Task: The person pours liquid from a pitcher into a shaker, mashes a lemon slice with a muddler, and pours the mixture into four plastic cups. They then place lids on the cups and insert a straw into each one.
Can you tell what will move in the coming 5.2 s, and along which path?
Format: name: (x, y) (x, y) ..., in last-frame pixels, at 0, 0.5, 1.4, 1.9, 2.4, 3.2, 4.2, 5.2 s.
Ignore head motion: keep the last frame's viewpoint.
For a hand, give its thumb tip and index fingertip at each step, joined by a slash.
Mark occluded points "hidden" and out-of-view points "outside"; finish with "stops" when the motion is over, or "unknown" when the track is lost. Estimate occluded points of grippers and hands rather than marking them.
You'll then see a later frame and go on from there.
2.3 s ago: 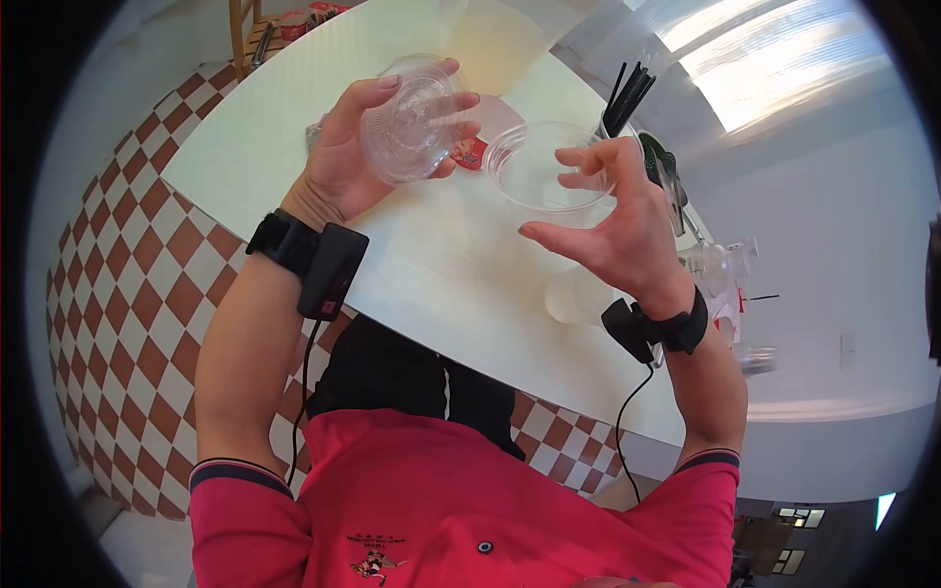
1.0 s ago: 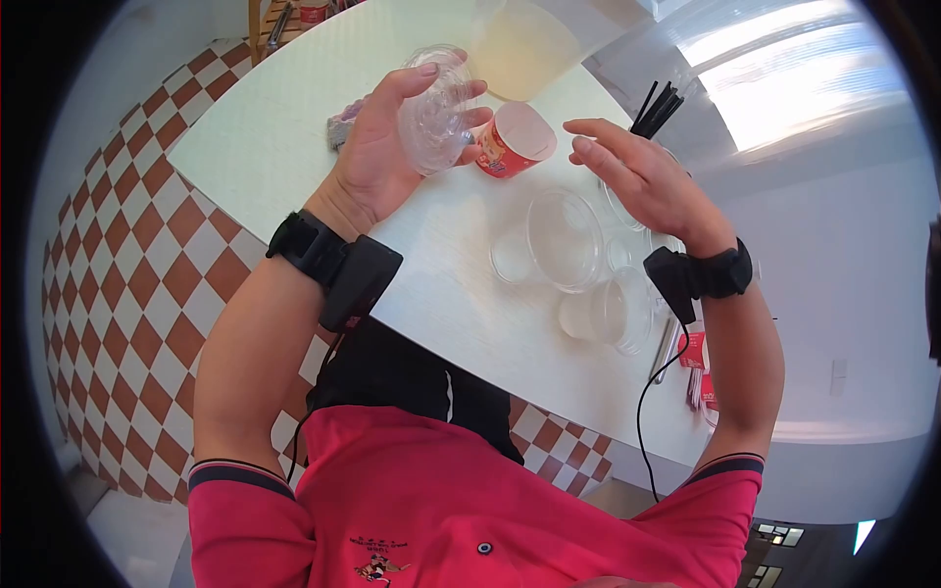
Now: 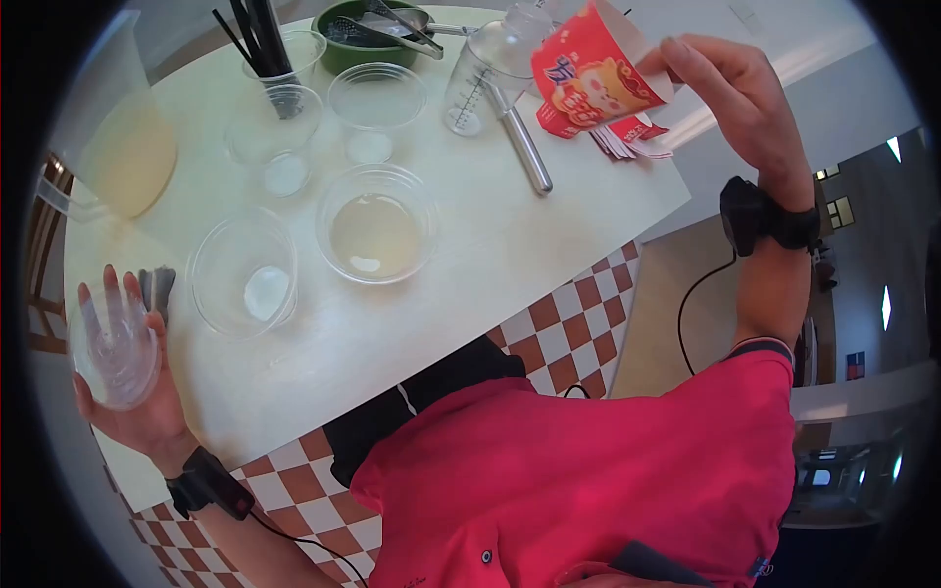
clear plastic dome lid: (115, 345) (126, 340) (121, 354) (166, 145) (580, 246) (586, 185) (570, 188) (570, 188)
red paper cup: (595, 71) (626, 99) (602, 145) stops
left hand: (81, 367)/(91, 284) (90, 350)/(102, 280) (75, 383)/(91, 278) (205, 199)/(244, 40) (560, 289)/(608, 200) (497, 442)/(497, 398) (426, 371)/(399, 347) (413, 368)/(395, 343)
right hand: (667, 49)/(645, 67) (646, 97)/(650, 114) (635, 156)/(628, 143) (593, 221)/(590, 204) (603, 278)/(575, 211) (606, 195)/(608, 177) (594, 208)/(592, 203) (549, 250)/(547, 224)

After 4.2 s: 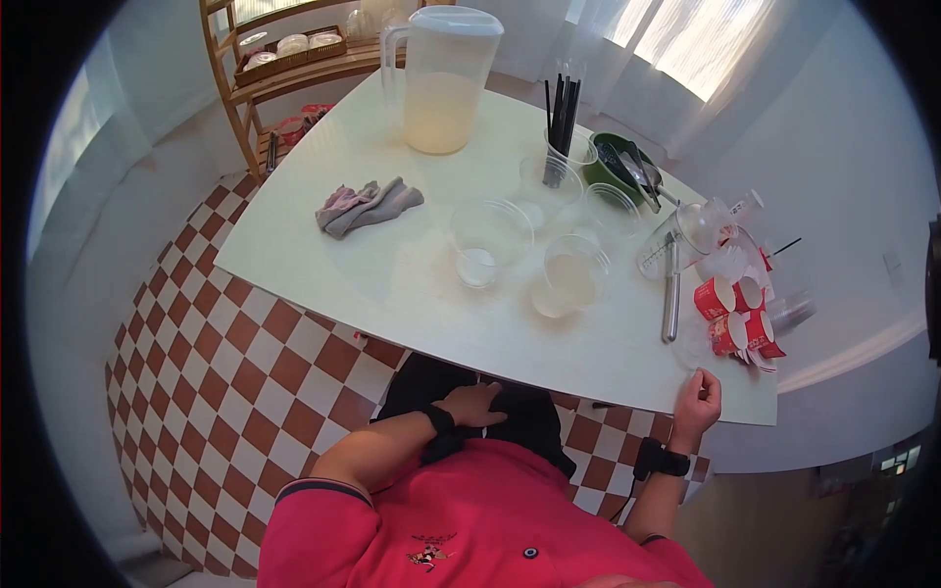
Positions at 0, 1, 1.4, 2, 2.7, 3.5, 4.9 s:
white pitcher lid: (454, 22) (454, 22) (454, 22) (454, 22) (454, 26) (464, 31) (670, 60)
left hand: (504, 418)/(497, 390) (501, 405)/(501, 382) (420, 421)/(431, 394) (417, 30)/(395, 21) (410, 20)/(407, 26) (414, 18)/(409, 26) (417, 24)/(415, 33)
right hand: (699, 373)/(700, 370) (658, 369)/(666, 353) (610, 325)/(621, 291) (651, 305)/(656, 281) (439, 15)/(442, 14) (445, 23)/(456, 22) (685, 38)/(654, 21)

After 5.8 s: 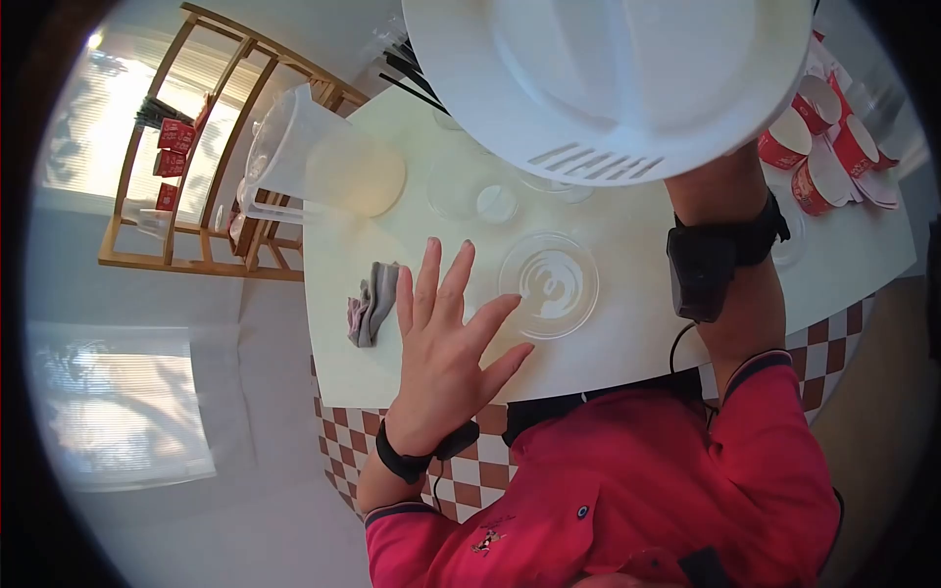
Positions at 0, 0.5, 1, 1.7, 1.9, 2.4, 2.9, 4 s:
white pitcher lid: (606, 66) (613, 75) (635, 27) (642, 21) (637, 20) (638, 20) (635, 11) (729, 4)
clear plastic cup: (548, 285) (548, 286) (550, 281) (206, 219) (203, 197) (217, 156) (199, 153) (599, 246)
left hand: (518, 346)/(509, 305) (538, 332)/(512, 315) (533, 334)/(502, 322) (199, 234)/(184, 247) (196, 189)/(178, 206) (214, 161)/(201, 147) (215, 144)/(212, 136) (601, 302)/(566, 250)
right hand: (690, 53)/(653, 19) (712, 94)/(682, 59) (711, 65)/(681, 32) (709, 48)/(679, 17) (708, 60)/(679, 27) (695, 34)/(667, 6) (690, 32)/(662, 2) (727, 47)/(699, 9)

